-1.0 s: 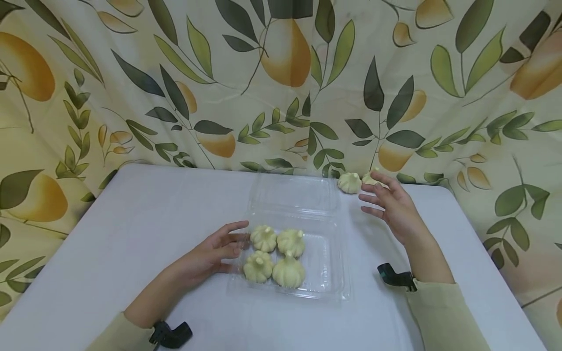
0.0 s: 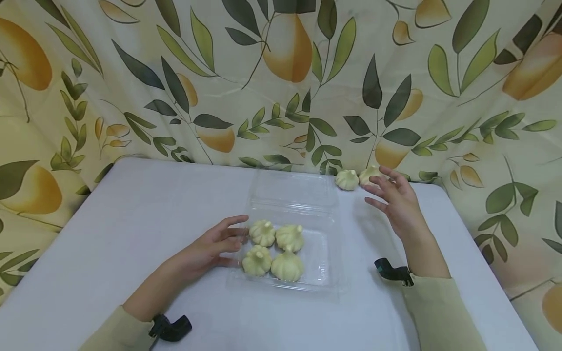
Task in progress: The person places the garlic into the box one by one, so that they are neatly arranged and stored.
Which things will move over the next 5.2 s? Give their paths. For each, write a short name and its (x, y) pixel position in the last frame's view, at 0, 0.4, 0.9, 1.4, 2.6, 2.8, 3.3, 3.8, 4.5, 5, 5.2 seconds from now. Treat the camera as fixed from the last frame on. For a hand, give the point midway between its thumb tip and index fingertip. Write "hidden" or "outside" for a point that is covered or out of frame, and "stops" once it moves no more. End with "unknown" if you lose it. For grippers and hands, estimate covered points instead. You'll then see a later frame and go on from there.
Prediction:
right hand: (388, 173) (387, 175) (384, 178) (388, 176) (378, 171) (374, 174) (377, 172) (381, 176) (384, 181) (376, 186) (372, 187)

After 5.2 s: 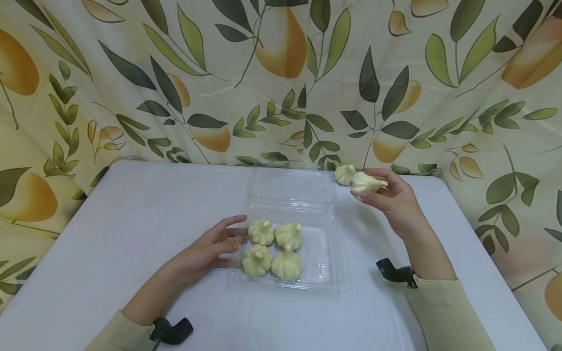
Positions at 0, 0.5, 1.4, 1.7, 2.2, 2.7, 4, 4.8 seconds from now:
white garlic bulb: (364, 185) (353, 190) (339, 197) (335, 200) (330, 208) (324, 217) (316, 232) (315, 238)
right hand: (371, 183) (360, 189) (346, 195) (342, 199) (337, 208) (331, 219) (323, 236) (327, 230)

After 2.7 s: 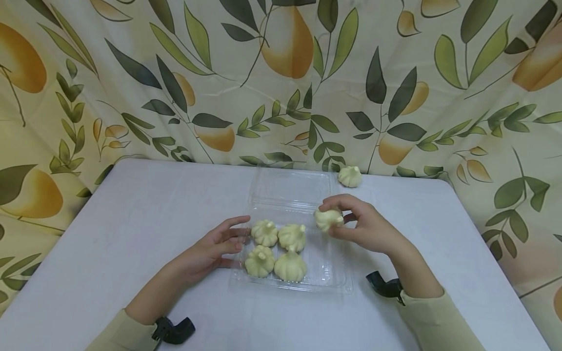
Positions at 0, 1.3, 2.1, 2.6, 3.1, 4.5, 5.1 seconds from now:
white garlic bulb: (328, 219) (320, 234) (319, 239) stops
right hand: (335, 221) (327, 238) (331, 232) (342, 217) (352, 201) (371, 177) (372, 173)

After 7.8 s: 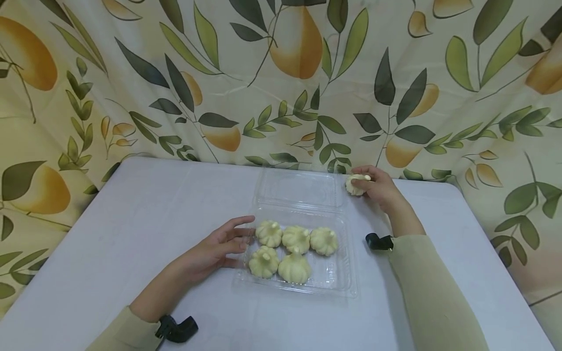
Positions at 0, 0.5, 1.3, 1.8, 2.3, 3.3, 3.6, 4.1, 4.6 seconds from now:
white garlic bulb: (357, 184) (359, 185) (365, 195) (365, 198) (363, 201) (344, 228) (339, 233) (333, 240) (330, 252)
right hand: (361, 176) (366, 176) (371, 186) (371, 190) (369, 196) (349, 224) (345, 230) (341, 236) (336, 251)

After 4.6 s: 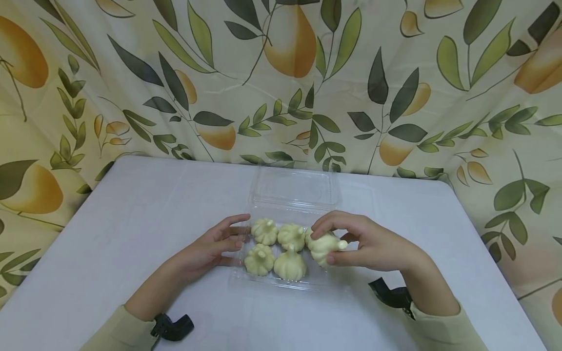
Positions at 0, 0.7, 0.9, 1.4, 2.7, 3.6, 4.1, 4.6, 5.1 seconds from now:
white garlic bulb: (325, 249) (321, 265) (320, 265) (319, 267) (319, 265) (320, 272) stops
right hand: (331, 248) (324, 269) (323, 270) (322, 271) (325, 271) (352, 197) (366, 184) (364, 187) (359, 191)

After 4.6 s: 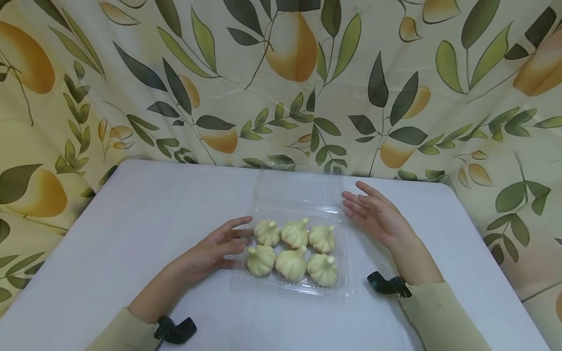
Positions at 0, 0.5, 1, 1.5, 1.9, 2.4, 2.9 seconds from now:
left hand: (259, 232) (259, 234) (258, 229) (252, 222) (250, 243) (250, 274) unknown
right hand: (365, 189) (360, 193) (367, 207) (367, 231) (366, 243) (363, 248) unknown

